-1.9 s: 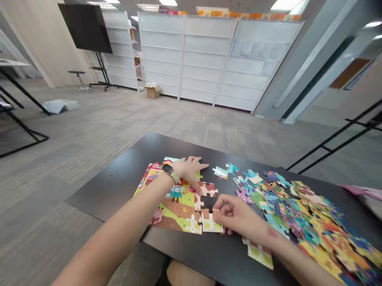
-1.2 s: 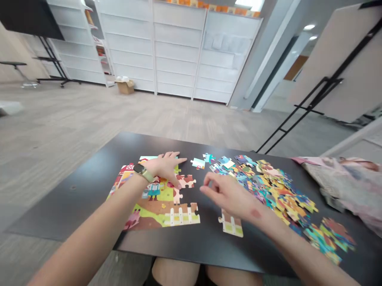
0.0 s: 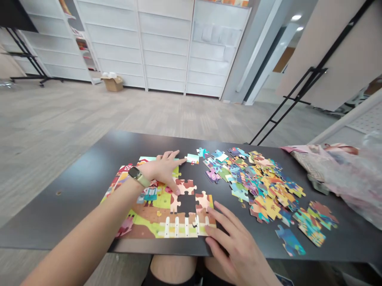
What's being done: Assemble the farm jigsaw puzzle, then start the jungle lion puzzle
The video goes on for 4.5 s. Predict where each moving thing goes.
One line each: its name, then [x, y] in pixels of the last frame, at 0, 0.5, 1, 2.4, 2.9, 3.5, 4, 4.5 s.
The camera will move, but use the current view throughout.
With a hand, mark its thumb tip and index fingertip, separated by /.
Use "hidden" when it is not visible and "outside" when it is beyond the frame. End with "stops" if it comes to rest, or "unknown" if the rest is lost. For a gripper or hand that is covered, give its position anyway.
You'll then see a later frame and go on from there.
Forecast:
yellow jungle puzzle piece: hidden hidden hidden [266, 192] [271, 199] [243, 203] [245, 207] [236, 209]
right hand: [214, 235]/[204, 232] [212, 235]/[204, 238] [207, 235]/[195, 230] [268, 203]/[260, 194] [292, 204]/[277, 198] [267, 210]/[262, 196] [267, 212]/[257, 199] [271, 204]/[264, 194]

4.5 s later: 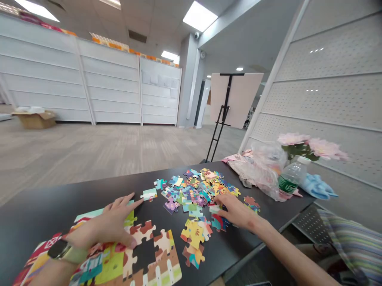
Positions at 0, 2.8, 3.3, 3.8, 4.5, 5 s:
green tractor puzzle piece: hidden hidden hidden [211, 194] [150, 203] [149, 204]

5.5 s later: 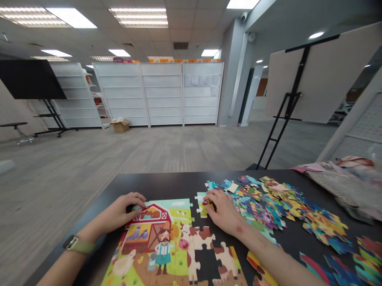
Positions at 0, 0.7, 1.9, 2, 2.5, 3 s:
green tractor puzzle piece: [203, 210] [204, 209] [204, 211] [204, 211] [209, 218] [210, 217]
right hand: [209, 204]/[203, 202] [208, 204]/[203, 201] [210, 207]/[204, 203] [211, 207]/[204, 203] [212, 214]/[210, 211] [213, 213]/[209, 209]

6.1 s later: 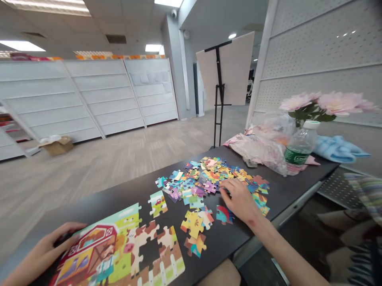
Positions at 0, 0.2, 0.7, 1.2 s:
right hand: [222, 190]/[218, 190] [203, 209]/[193, 196] [203, 214]/[200, 196] [209, 202]/[204, 200]

